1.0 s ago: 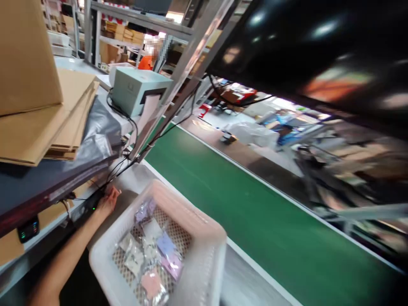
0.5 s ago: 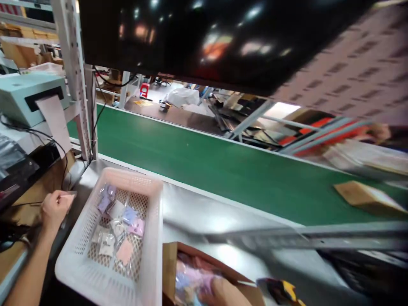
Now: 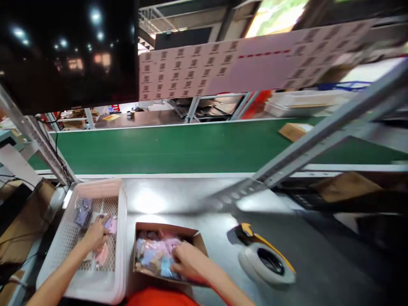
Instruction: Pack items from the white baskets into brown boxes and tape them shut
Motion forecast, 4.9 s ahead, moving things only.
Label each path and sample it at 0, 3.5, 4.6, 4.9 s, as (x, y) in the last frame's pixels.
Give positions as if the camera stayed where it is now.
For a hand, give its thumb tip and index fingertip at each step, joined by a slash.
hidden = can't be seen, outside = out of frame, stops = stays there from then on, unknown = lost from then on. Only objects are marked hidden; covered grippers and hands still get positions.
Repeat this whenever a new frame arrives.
small brown cardboard box: (167, 253) (181, 261) (166, 257) (166, 257)
bunch of bagged pastel items: (96, 229) (182, 258) (170, 263) (182, 256)
left hand: (104, 237)/(107, 241) (161, 262)/(161, 253) (152, 262)/(153, 250) (144, 257)/(132, 236)
right hand: (175, 265)/(177, 266) (198, 244)/(190, 240) (172, 253)/(170, 243) unknown

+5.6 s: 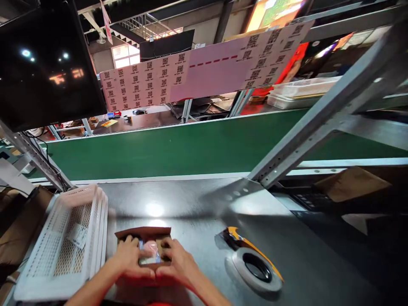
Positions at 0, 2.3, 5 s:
small brown cardboard box: (145, 253) (171, 260) (170, 269)
yellow tape dispenser with tape roll: (252, 262) (209, 251) (181, 260)
left hand: (155, 280)/(152, 256) (148, 235)/(143, 223) (142, 243)/(145, 247)
right hand: (158, 276)/(161, 264) (208, 249)/(207, 247) (189, 271)/(174, 255)

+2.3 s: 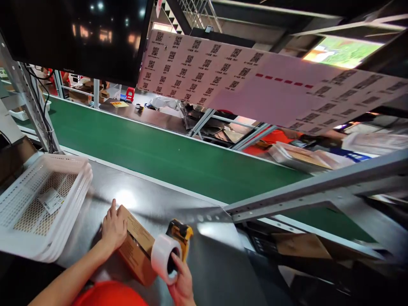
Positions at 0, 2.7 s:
yellow tape dispenser with tape roll: (171, 251) (141, 247)
left hand: (122, 218)/(121, 206) (111, 221)/(113, 225)
right hand: (172, 250)/(171, 247) (147, 260)/(138, 242)

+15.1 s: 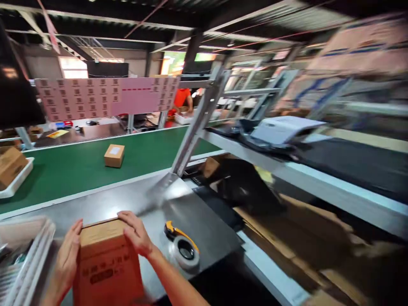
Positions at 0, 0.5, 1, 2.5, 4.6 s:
yellow tape dispenser with tape roll: (182, 247) (182, 247) hidden (108, 264) (199, 278)
printed brown cardboard box: (107, 263) (112, 265) (116, 266) (96, 280) (123, 275)
right hand: (125, 231)/(117, 218) (174, 241)/(173, 224) unknown

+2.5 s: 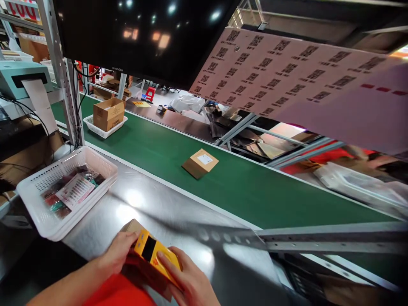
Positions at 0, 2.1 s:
yellow tape dispenser with tape roll: (157, 258) outside
printed brown cardboard box: (139, 255) (151, 267)
left hand: (142, 229)/(145, 242) (145, 222)/(137, 236)
right hand: (173, 278)/(158, 255) outside

